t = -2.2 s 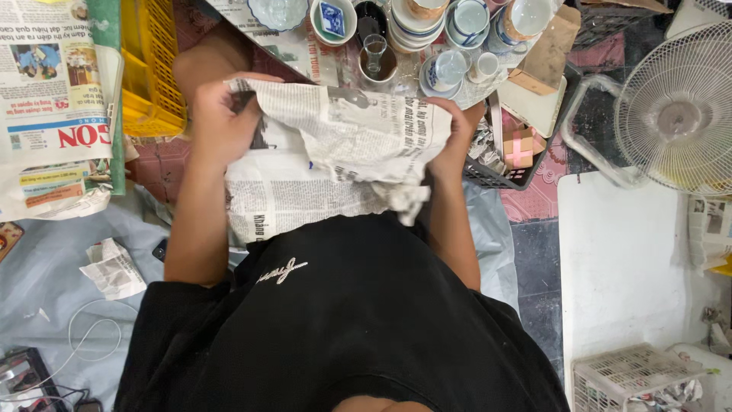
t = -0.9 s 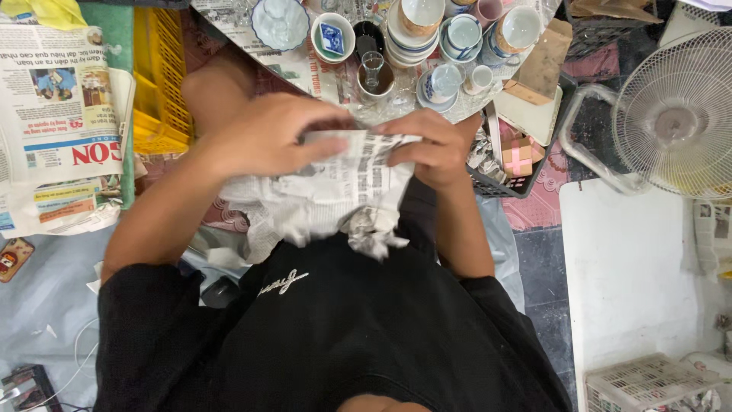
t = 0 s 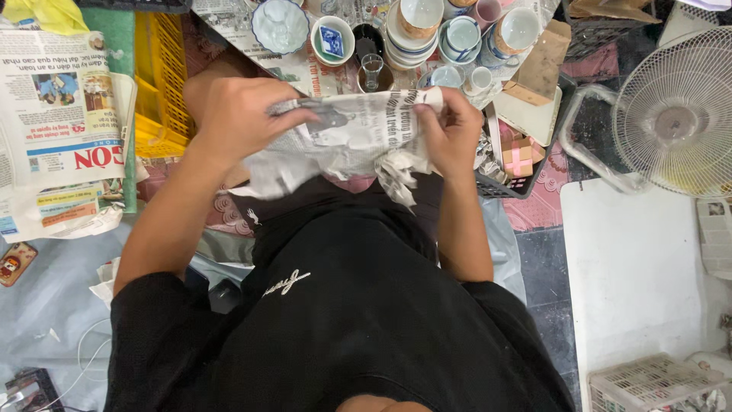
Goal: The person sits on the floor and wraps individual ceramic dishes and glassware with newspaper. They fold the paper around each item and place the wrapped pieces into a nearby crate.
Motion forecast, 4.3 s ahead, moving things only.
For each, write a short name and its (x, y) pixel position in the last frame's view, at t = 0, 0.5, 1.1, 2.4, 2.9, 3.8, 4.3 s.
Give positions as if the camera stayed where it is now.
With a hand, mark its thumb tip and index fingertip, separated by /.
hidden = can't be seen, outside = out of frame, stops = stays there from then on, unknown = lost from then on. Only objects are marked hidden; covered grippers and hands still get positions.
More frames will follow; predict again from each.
newspaper sheet: (341, 137) (337, 166) (346, 148) (377, 100) (354, 126) (340, 102) (349, 110)
left hand: (319, 122)/(293, 105) (345, 126)/(340, 116) (345, 134)/(342, 120) (324, 81)/(330, 66) (307, 84)/(319, 89) (310, 69)/(310, 58) (337, 105)/(330, 68)
right hand: (416, 107)/(422, 97) (396, 116)/(405, 108) (416, 92)/(420, 83) (418, 93)/(415, 83) (417, 106)/(393, 96) (364, 110)/(387, 61) (366, 127)/(376, 85)

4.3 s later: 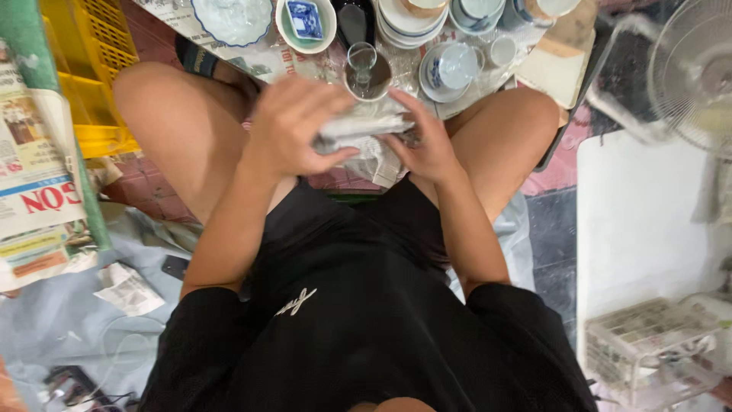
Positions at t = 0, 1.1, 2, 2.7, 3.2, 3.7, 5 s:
newspaper sheet: (364, 132) (368, 129) (359, 134) (368, 139) (375, 105) (368, 109) (373, 117)
left hand: (352, 138)/(342, 98) (352, 137)/(355, 119) (336, 126)/(323, 129) (347, 133)/(344, 117) (359, 126)/(344, 101) (361, 127)/(358, 94) (361, 130)/(364, 93)
right hand: (382, 137)/(394, 90) (385, 144)/(392, 105) (392, 155)/(379, 133) (380, 163)/(421, 77) (372, 136)/(380, 103) (386, 126)/(389, 97) (374, 129)/(388, 91)

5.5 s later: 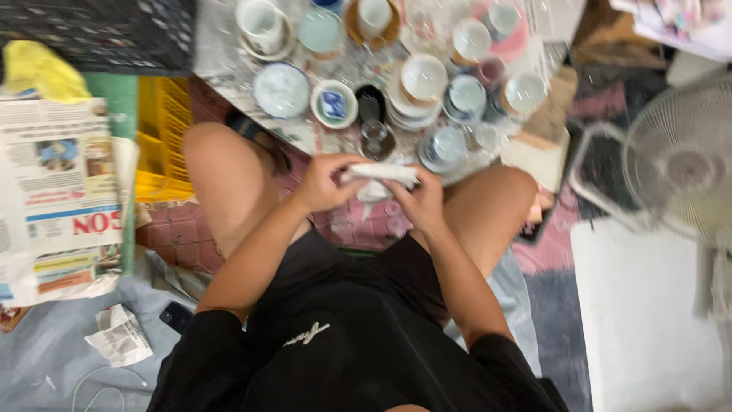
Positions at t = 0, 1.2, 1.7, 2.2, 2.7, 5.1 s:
right hand: (384, 182)/(391, 173) (293, 227)/(286, 192) (299, 215)/(297, 182) (312, 213)/(311, 182) (317, 213)/(317, 182) (251, 218)/(244, 173)

